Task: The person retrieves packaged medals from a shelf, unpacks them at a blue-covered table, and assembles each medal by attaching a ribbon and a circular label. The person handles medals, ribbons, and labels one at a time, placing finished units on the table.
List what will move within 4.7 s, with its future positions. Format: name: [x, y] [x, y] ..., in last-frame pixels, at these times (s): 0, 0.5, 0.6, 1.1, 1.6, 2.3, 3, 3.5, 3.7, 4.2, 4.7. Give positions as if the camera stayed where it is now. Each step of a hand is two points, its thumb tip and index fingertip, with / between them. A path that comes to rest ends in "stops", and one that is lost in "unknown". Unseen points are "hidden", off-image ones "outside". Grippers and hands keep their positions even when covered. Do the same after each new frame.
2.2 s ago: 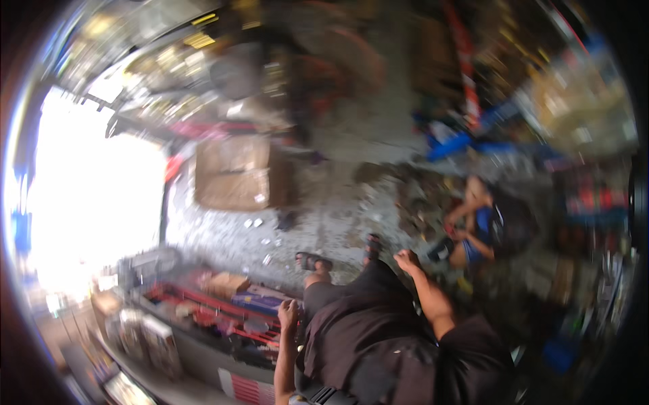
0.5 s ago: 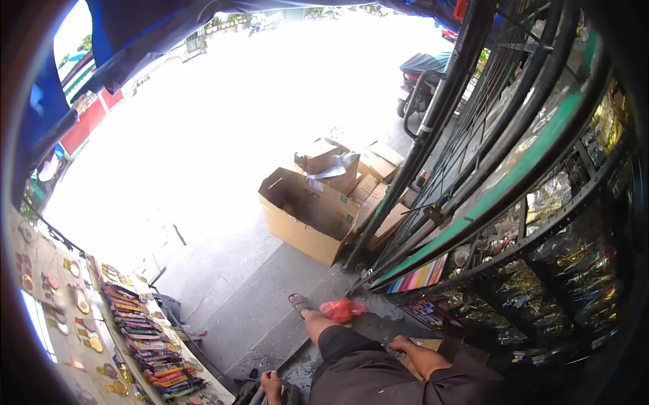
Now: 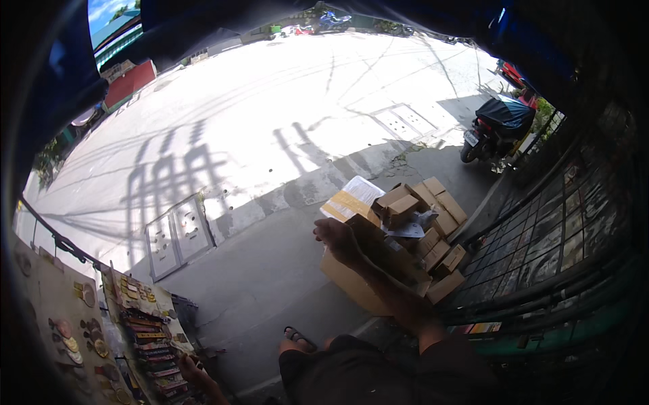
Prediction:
left hand: [186, 358]/[186, 355] [77, 212]/[68, 195] [94, 203]/[84, 192] [80, 215]/[72, 213] [61, 265]/[54, 269] [52, 320]/[51, 330] unknown
right hand: [318, 231]/[315, 228] [167, 103]/[164, 101] [144, 120]/[142, 118] [81, 176]/[79, 178] [44, 256]/[43, 262] unknown

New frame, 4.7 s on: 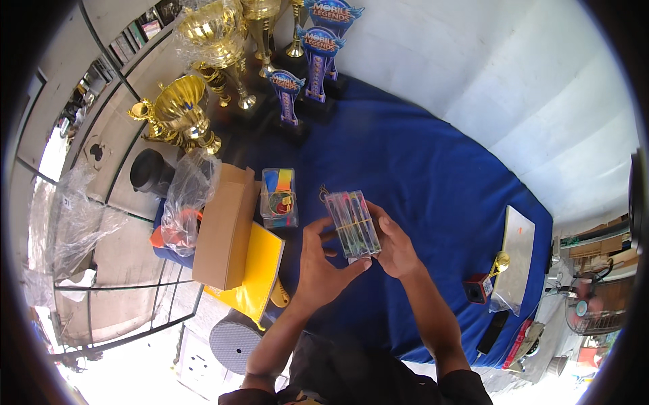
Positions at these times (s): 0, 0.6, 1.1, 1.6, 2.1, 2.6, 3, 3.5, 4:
bundle of clear medal cases with pink ribbons: [352, 225] [279, 404] outside outside [75, 340] [55, 222] [72, 140] [117, 43] outside
left hand: [366, 264]/[323, 213] [317, 380]/[250, 384] outside outside [85, 351]/[84, 339] [63, 237]/[62, 220] [78, 159]/[75, 140] [118, 59]/[125, 39] [188, 0]/outside
right hand: [370, 224]/[358, 204] [305, 390]/[273, 349] outside outside [76, 339]/[88, 337] [56, 221]/[70, 219] [80, 137]/[82, 149] [126, 52]/[128, 57] [195, 1]/[196, 6]

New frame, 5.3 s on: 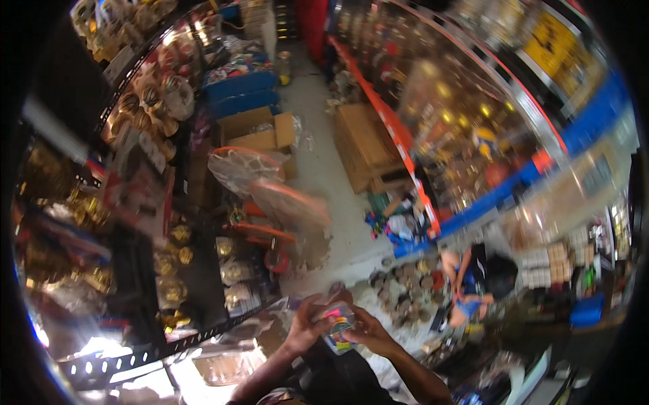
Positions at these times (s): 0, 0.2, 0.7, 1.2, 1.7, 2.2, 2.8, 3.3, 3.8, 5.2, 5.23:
bundle of clear medal cases with pink ribbons: [338, 326] [339, 250] [316, 136] [292, 62] [269, 55] [236, 80] [229, 65] [229, 65] hidden hidden hidden
bundle of clear medal cases with blue-yellow ribbons: hidden hidden hidden hidden hidden [239, 72] [243, 54] [243, 37] [283, 35] [416, 230] [415, 243]
thin tan rubber band: hidden hidden hidden hidden hidden hidden hidden [242, 37] [281, 35] [415, 227] [415, 242]
left hand: [333, 320]/[324, 299] [332, 237]/[322, 233] [311, 129]/[306, 140] [292, 59]/[294, 66] [269, 49]/[267, 56] [236, 74]/[236, 80] [237, 58]/[224, 65] [253, 33]/[231, 33] [287, 36]/[281, 35] [468, 216]/[462, 245] [466, 236]/[459, 260]
right hand: [342, 335]/[345, 308] [339, 252]/[341, 234] [316, 119]/[314, 123] [292, 49]/[291, 53] [273, 45]/[272, 49] [241, 69]/[245, 72] [243, 50]/[241, 56] [240, 36]/[241, 45] [281, 26]/[273, 42] [402, 247]/[425, 235] [401, 263]/[423, 251]

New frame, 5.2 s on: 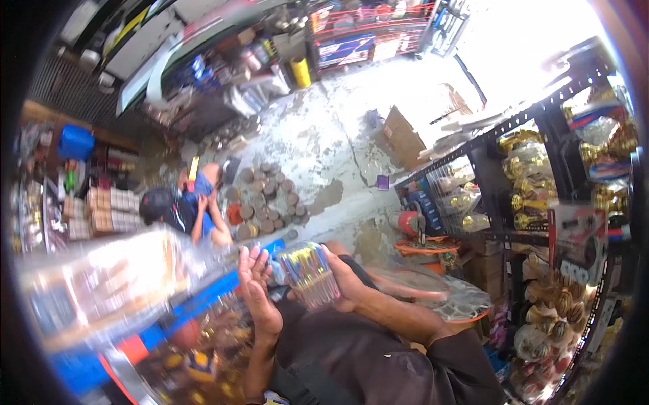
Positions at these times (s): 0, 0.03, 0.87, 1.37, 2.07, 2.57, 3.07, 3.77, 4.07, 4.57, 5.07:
bundle of clear medal cases with blue-yellow ribbons: [307, 274] [304, 258] [384, 7] [492, 25] [528, 27] [540, 30] [537, 35] [513, 22] [500, 8] outside outside
thin tan rubber band: [308, 277] [305, 258] hidden hidden hidden hidden hidden hidden hidden outside outside
left hand: [249, 295]/[243, 256] [250, 269]/[246, 237] outside/[377, 6] outside/[448, 2] [527, 22]/[525, 27] [540, 28]/[537, 32] [538, 33]/[532, 31] [515, 21]/[510, 20] [502, 9]/[499, 9] outside outside
right hand: [326, 253]/[291, 268] [323, 234]/[290, 249] [386, 0]/[389, 7] [490, 17]/[493, 27] [531, 26]/[532, 32] [544, 27]/[538, 33] [543, 35]/[537, 36] [511, 18]/[509, 18] [501, 7]/[498, 5] outside outside

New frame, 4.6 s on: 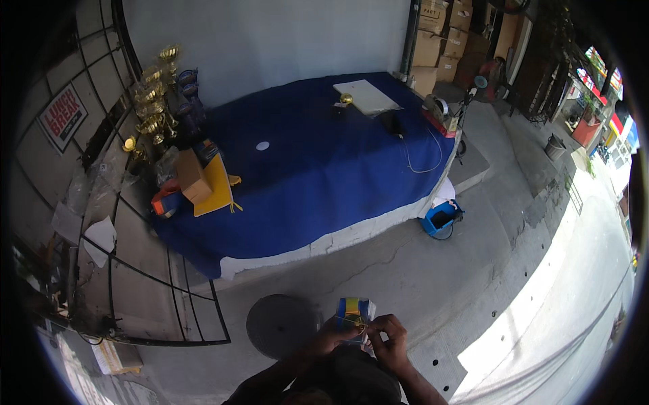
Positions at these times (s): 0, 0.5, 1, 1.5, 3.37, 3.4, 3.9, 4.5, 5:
bundle of clear medal cases with blue-yellow ribbons: [355, 320] [355, 239] [302, 177] [274, 163] [256, 153] [255, 152] [248, 152] stops
thin tan rubber band: [355, 322] [358, 241] [307, 177] [273, 156] [228, 136] stops
medal with folded green, blue and red ribbon: hidden hidden hidden hidden hidden hidden [271, 140] [279, 142] [284, 142]
left hand: [360, 339]/[365, 322] [362, 245]/[361, 240] [313, 177]/[302, 179] [278, 161]/[275, 166] [267, 159]/[246, 152] [270, 157]/[250, 150] [283, 144]/[260, 142] [286, 139]/[282, 141] [264, 143]/[258, 139]
right hand: [369, 331]/[369, 326] [375, 237]/[373, 241] [317, 165]/[317, 168] [274, 143]/[274, 146] [267, 138]/[262, 144] [268, 138]/[261, 144] [282, 128]/[278, 137] [282, 139]/[280, 139] [284, 136]/[278, 148]

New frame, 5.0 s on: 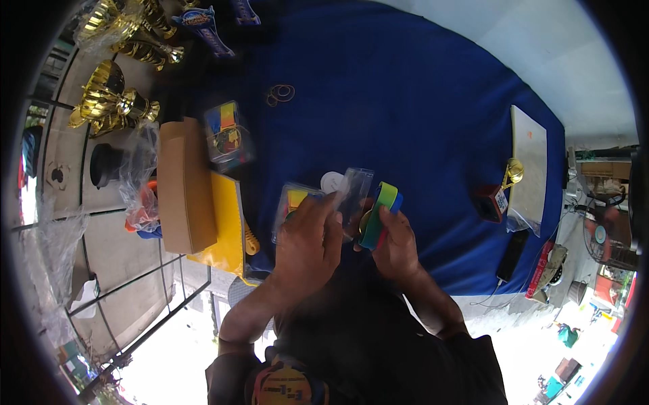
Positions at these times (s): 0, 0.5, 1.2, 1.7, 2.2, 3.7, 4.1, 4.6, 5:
clear plastic medal case: [352, 200] [271, 77] [268, 83] stops
clear plastic medal case: hidden hidden hidden hidden hidden [351, 216] [338, 218] [256, 139] [254, 132]
medal with folded yellow, blue and red ribbon: hidden hidden hidden hidden hidden [349, 218] [367, 220] [452, 184] [427, 188]
left hand: [336, 220]/[333, 193] [273, 86]/[256, 71] [320, 234]/[294, 196] [319, 224]/[300, 203] [314, 229]/[291, 200] [348, 234]/[350, 205] [341, 229]/[346, 215] [240, 136]/[229, 115] [244, 128]/[228, 110]
right hand: [385, 207]/[362, 201] [377, 225]/[383, 205] [435, 175]/[439, 162] [548, 175]/[551, 177] [567, 208]/[569, 211] [367, 215]/[387, 187] [364, 226]/[369, 199] [455, 185]/[454, 163] [407, 194]/[417, 174]

